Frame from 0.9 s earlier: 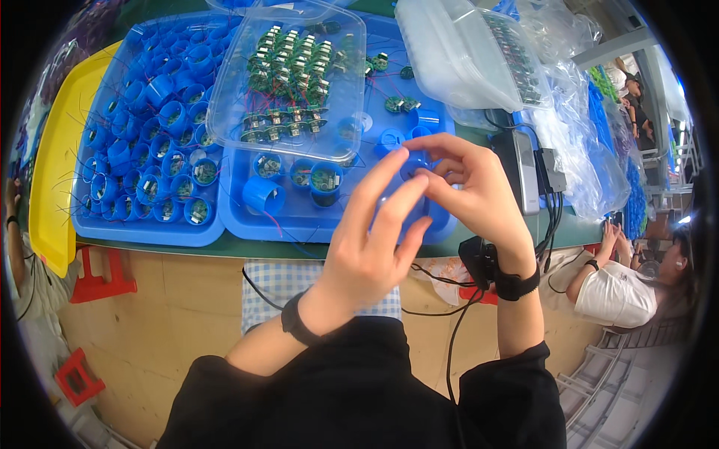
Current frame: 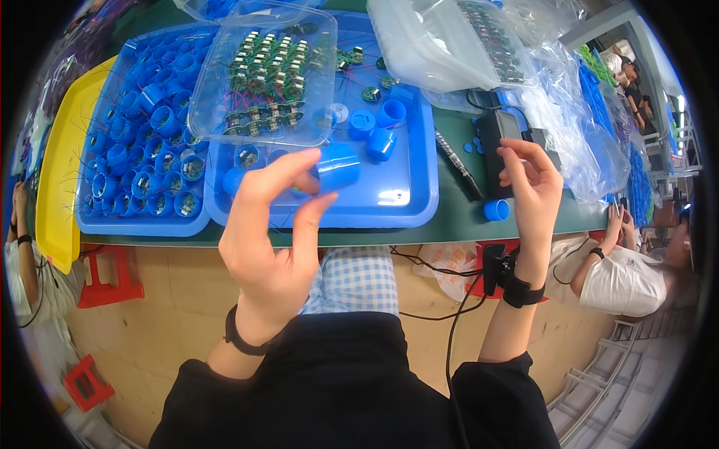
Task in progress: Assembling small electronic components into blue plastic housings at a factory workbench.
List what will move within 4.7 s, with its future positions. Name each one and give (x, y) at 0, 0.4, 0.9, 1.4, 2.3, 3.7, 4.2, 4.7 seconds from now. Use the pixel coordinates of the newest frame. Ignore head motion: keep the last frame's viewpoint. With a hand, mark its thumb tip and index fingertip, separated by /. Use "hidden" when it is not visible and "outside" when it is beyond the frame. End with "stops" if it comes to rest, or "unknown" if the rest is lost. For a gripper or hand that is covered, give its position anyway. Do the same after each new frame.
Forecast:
blue cylindrical plastic housing: (336, 166) (408, 202) (424, 180) (409, 178) (400, 182) (406, 185) stops
tiny blue plastic button cap: hidden hidden (459, 149) (458, 156) (456, 172) hidden hidden hidden
left hand: (325, 195)/(321, 157) (396, 218)/(398, 169) (412, 205)/(415, 159) (404, 195)/(412, 164) (406, 195)/(398, 166) (402, 203)/(408, 170) (398, 203)/(400, 177) (400, 204)/(400, 178)
right hand: (505, 151)/(500, 141) (469, 153)/(466, 144) (467, 152)/(462, 141) (460, 149)/(456, 138) (461, 173)/(456, 170) (450, 183)/(457, 175) (424, 190)/(428, 182) (422, 188)/(427, 180)

